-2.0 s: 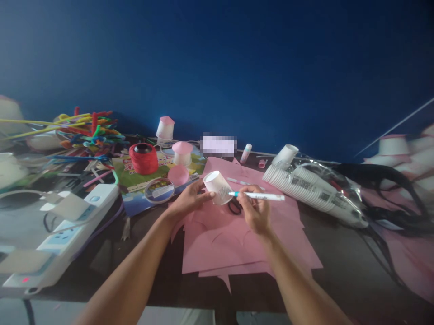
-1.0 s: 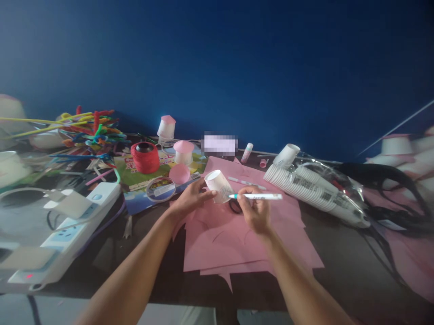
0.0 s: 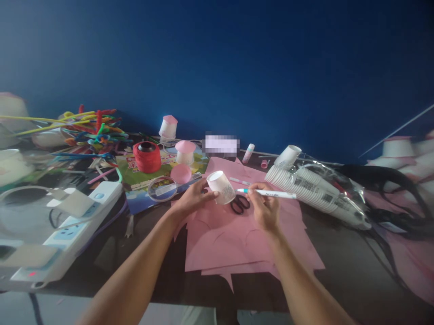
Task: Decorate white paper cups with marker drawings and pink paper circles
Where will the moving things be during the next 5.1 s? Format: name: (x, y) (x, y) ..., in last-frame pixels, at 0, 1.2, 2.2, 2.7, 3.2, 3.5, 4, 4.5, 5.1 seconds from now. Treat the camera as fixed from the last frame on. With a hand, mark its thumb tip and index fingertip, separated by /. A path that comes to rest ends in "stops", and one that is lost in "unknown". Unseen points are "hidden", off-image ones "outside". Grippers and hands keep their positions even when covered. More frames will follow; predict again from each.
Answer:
white paper cup: (221, 187) (219, 186) (223, 186) (221, 196) (220, 192) stops
white marker with teal band: (267, 193) (253, 199) (256, 198) (246, 200) (256, 197) (260, 198) (250, 205) stops
right hand: (249, 190)/(248, 192) (237, 198)/(237, 199) (239, 191)/(241, 178) (233, 197)/(234, 182) (247, 190)/(246, 176) (250, 192)/(239, 188) (235, 200)/(230, 202) stops

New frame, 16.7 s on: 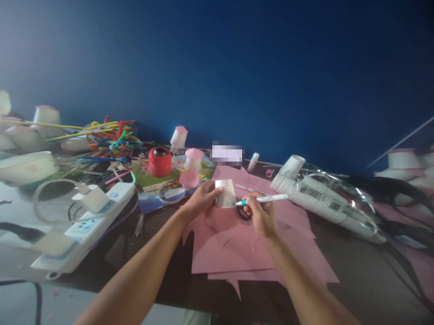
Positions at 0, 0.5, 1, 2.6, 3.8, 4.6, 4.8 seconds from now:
white marker with teal band: (262, 200) (271, 197) (262, 199) stops
right hand: (247, 196)/(244, 203) (260, 188)/(254, 182) (252, 190)/(245, 186) (246, 196)/(241, 204) (253, 192)/(247, 198) (249, 193)/(244, 199) (249, 194)/(243, 199)

